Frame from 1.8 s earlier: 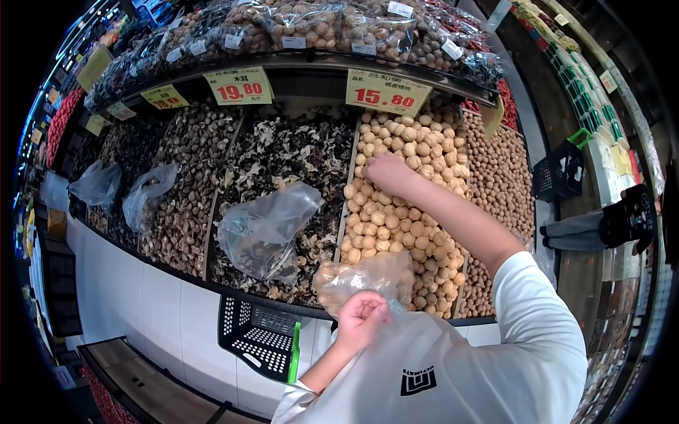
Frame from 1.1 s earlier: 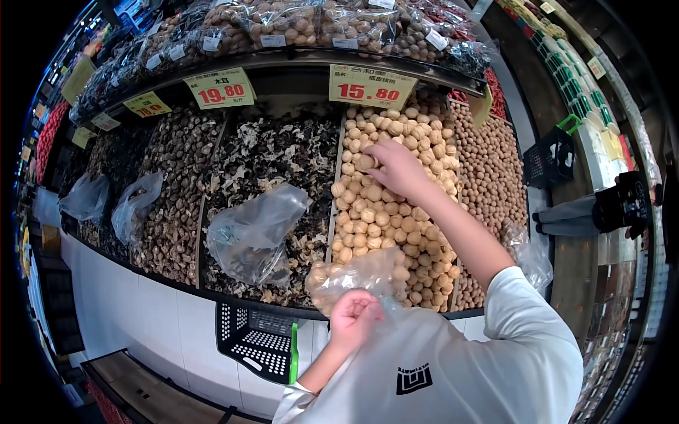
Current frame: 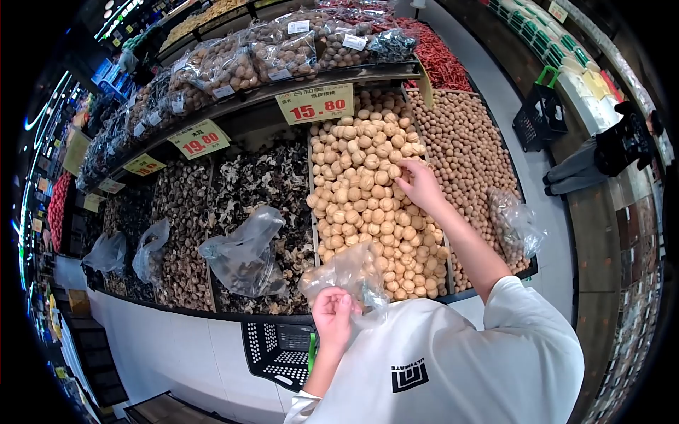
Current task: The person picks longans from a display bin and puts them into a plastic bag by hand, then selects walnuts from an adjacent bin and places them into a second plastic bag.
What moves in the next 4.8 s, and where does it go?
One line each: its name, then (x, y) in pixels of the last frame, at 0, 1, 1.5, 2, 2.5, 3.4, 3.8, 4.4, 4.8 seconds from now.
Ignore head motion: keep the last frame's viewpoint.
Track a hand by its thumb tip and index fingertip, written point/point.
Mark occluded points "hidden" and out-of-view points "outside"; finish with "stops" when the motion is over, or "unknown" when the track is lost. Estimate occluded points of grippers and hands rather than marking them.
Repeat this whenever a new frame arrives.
clear plastic bag of walnuts: (345, 280) (352, 283) (352, 290) (357, 288) (360, 294) (356, 284) (358, 288) (360, 295) (366, 293)
tan walnut: hidden hidden hidden hidden hidden hidden hidden (417, 230) (409, 208)
left hand: (347, 295)/(344, 293) (350, 297)/(347, 293) (361, 311)/(355, 307) (363, 314)/(358, 310) (359, 315)/(355, 312) (363, 308)/(360, 304) unknown
right hand: (399, 179)/(401, 164) (390, 273)/(386, 265) (343, 316)/(342, 314) (345, 318)/(342, 318) (409, 224)/(415, 203) (363, 316)/(360, 316) (345, 318)/(346, 317) (411, 239)/(413, 227) (412, 217)/(413, 204)

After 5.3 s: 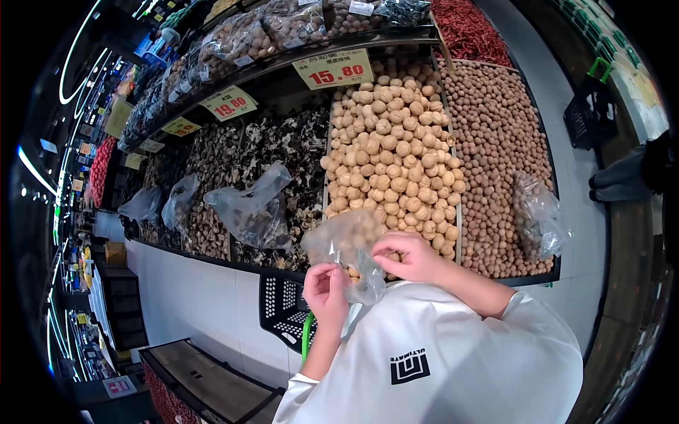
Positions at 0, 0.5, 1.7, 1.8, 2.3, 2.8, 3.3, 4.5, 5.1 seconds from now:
clear plastic bag of walnuts: (345, 249) (339, 250) (342, 256) (341, 255) (336, 261) (327, 262) (313, 257) (311, 244) (305, 249)
left hand: (338, 270)/(334, 266) (351, 278)/(347, 273) (358, 280)/(355, 275) (357, 281)/(354, 277) (342, 281)/(340, 276) (339, 281)/(336, 276) (344, 281)/(342, 275) (335, 272)/(330, 266) (336, 276)/(333, 269)
right hand: (380, 256)/(377, 250) (336, 272)/(332, 278) (343, 266)/(334, 274) (343, 267)/(333, 277) (397, 211)/(405, 193) (400, 213)/(403, 202) (334, 279)/(327, 273) (379, 196)/(381, 181) (366, 227)/(364, 220)

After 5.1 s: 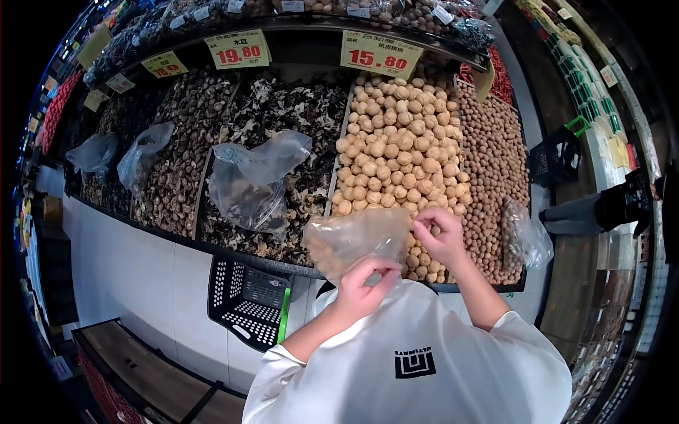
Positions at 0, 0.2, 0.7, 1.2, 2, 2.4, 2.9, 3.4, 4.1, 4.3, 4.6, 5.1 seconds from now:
clear plastic bag of walnuts: (355, 241) (353, 242) (353, 244) (357, 239) (359, 237) (358, 237) (357, 244) (361, 244) (379, 246) (380, 248) (380, 247) (388, 245)
left hand: (393, 273)/(394, 266) (400, 275)/(401, 268) (408, 284)/(408, 279) (404, 284)/(402, 277) (396, 276)/(395, 272) (395, 276)/(395, 271) (405, 283)/(407, 276) (398, 281)/(397, 276) (391, 275)/(391, 269) (397, 279)/(396, 270) (404, 280)/(405, 271) (419, 277)/(423, 269)
right hand: (414, 224)/(415, 216) (382, 264)/(372, 258) (330, 247)/(322, 240) (340, 250)/(332, 240) (403, 195)/(400, 180) (422, 230)/(425, 222) (331, 257)/(322, 250) (348, 257)/(343, 253) (427, 238)/(426, 227) (429, 245)/(430, 234) (387, 271)/(382, 264) (368, 280)/(363, 281)

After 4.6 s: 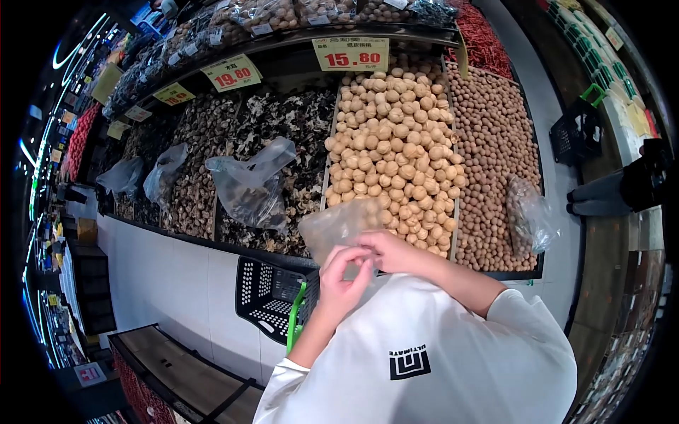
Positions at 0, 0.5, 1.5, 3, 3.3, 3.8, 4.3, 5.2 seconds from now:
clear plastic bag of walnuts: (339, 230) (347, 228) (359, 228) (346, 241) (347, 242) (347, 242) (346, 238) (330, 243)
left hand: (367, 262)/(365, 252) (385, 259)/(385, 251) (366, 251)/(364, 244) (387, 268)/(388, 262) (386, 272)/(388, 266) (369, 269)/(370, 264) (370, 265)/(371, 261) (373, 278)/(378, 272)
right hand: (362, 255)/(356, 249) (350, 266)/(345, 267) (357, 253)/(351, 243) (320, 249)/(312, 246) (316, 244)/(309, 239) (343, 258)/(338, 251) (433, 247)/(436, 232) (315, 246)/(317, 242)

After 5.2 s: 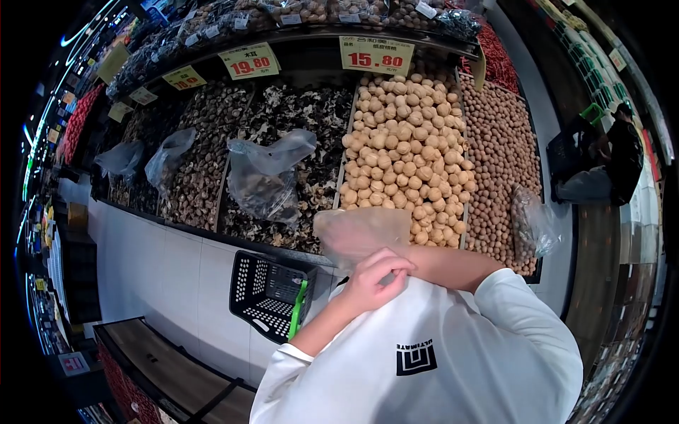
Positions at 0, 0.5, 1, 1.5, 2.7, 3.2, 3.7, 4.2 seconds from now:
left hand: (401, 271)/(409, 265) (403, 269)/(409, 263) (399, 267)/(402, 262) (384, 255)/(383, 250) (397, 259)/(402, 251) (396, 263)/(401, 256) (393, 263)/(395, 258) (382, 259)/(382, 255)
right hand: (333, 241)/(335, 236) (335, 239)/(334, 233) (335, 239)/(334, 231) (396, 253)/(393, 237) (365, 256)/(362, 255) (328, 235)/(324, 224) (329, 233)/(326, 225) (422, 223)/(419, 209)

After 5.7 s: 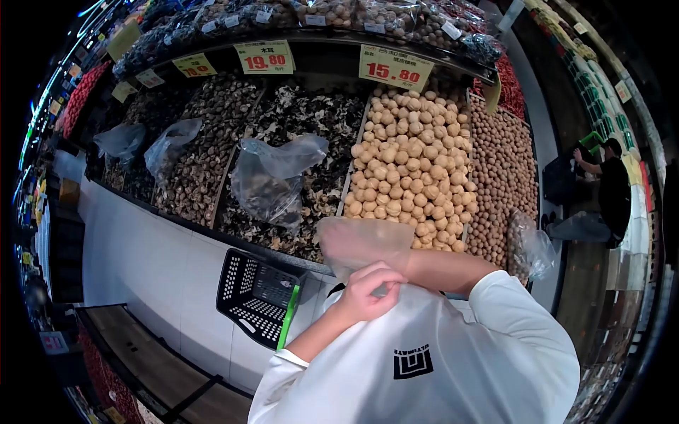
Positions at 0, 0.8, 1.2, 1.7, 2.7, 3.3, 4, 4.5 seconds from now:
left hand: (396, 283)/(401, 280) (386, 279)/(389, 275) (389, 278)/(391, 273) (393, 279)/(396, 272) (393, 278)/(395, 274) (392, 277)/(394, 271) (394, 273)/(396, 266) (400, 283)/(407, 277)
right hand: (333, 246)/(335, 241) (386, 266)/(380, 255) (434, 229)/(441, 218) (391, 263)/(388, 258) (344, 260)/(344, 256) (428, 234)/(431, 221) (405, 259)/(403, 252) (350, 260)/(341, 250)

